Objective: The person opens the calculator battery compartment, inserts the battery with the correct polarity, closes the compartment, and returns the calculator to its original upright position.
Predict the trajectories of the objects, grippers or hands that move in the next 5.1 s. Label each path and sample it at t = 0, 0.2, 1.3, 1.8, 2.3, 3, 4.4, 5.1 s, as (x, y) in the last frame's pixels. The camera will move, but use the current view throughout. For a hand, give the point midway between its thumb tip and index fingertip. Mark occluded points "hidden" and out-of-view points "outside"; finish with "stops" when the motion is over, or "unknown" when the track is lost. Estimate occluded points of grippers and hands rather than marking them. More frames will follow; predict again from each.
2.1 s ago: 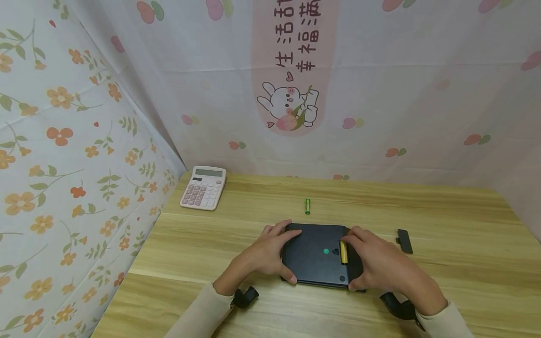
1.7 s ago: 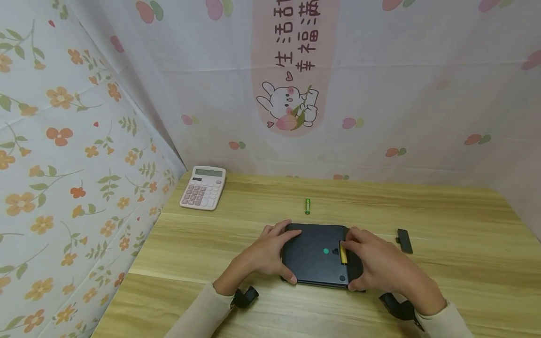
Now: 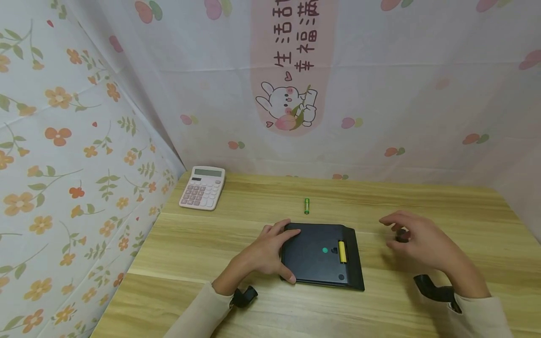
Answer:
black battery cover: (403, 238) (403, 238) (403, 240) (403, 240) (403, 239) (397, 239) (367, 244) (350, 249)
right hand: (386, 235) (394, 235) (403, 242) (403, 242) (404, 242) (397, 242) (367, 248) (349, 251)

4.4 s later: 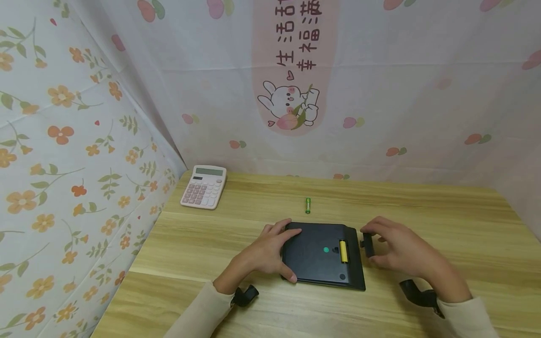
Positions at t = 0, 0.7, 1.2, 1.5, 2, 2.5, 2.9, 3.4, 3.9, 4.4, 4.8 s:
black battery cover: (369, 244) (352, 249) (348, 250) (348, 250) (347, 250) stops
right hand: (368, 248) (351, 251) (345, 252) stops

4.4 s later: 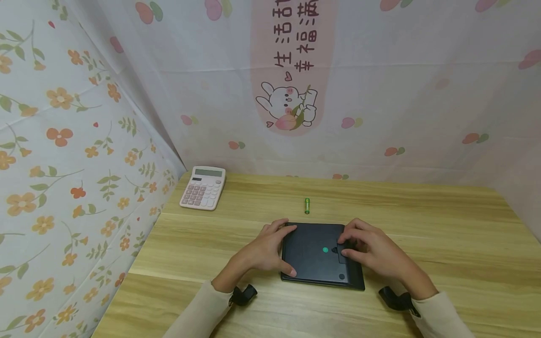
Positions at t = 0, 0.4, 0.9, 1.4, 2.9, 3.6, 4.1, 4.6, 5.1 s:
left hand: (299, 250) (299, 250) (300, 250) (299, 250) (300, 250) (300, 251) (303, 258) (306, 260) (309, 265)
right hand: (344, 250) (344, 252) (344, 252) (344, 252) (344, 252) (344, 252) (344, 250) (351, 231) (349, 233)

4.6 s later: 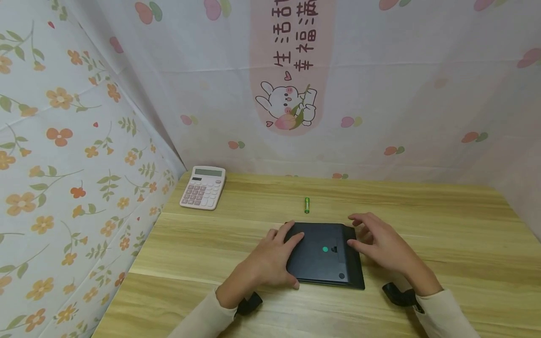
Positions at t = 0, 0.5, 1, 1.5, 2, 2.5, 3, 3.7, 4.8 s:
large dark gray calculator: (322, 253) (322, 253) (322, 254) (322, 254) (322, 254) (322, 253) (326, 251) (329, 240) (331, 227)
black battery cover: (342, 251) (342, 251) (342, 251) (342, 251) (342, 251) (342, 252) (348, 245) (348, 233) hidden
left hand: (306, 260) (309, 265) (310, 264) (310, 265) (310, 267) (309, 266) (312, 264) (313, 246) (305, 227)
right hand: (351, 231) (349, 233) (346, 235) (346, 236) (345, 237) (346, 237) (350, 233) (361, 236) (365, 241)

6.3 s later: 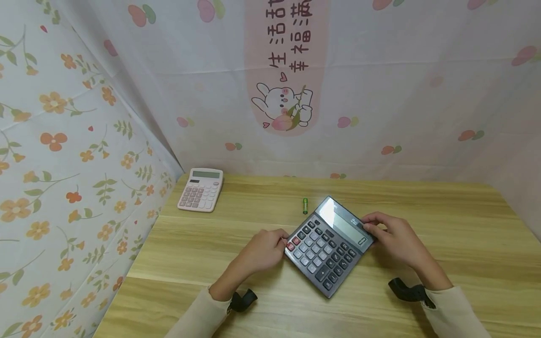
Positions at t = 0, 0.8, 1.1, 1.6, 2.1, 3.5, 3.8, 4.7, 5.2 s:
large dark gray calculator: (328, 245) (329, 257) (329, 258) (329, 260) (331, 260) (339, 258) (338, 258) (347, 255) (362, 247)
left hand: (291, 242) (295, 273) (293, 274) (292, 273) (294, 274) (312, 278) (312, 278) (324, 275) (340, 270)
right hand: (366, 225) (363, 232) (362, 232) (364, 237) (369, 241) (371, 233) (371, 233) (377, 232) (389, 228)

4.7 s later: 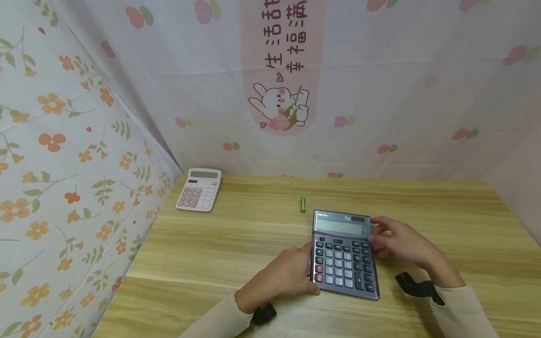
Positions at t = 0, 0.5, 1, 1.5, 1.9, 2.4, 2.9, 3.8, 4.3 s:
large dark gray calculator: (343, 253) (359, 245) (370, 242) stops
left hand: (322, 273) (337, 268) (350, 268) (351, 268) (347, 266) (328, 270) (302, 252) (218, 214) (197, 208)
right hand: (374, 230) (386, 226) (396, 225) (398, 225) (398, 224) (394, 221) (363, 227) (308, 223) (279, 209)

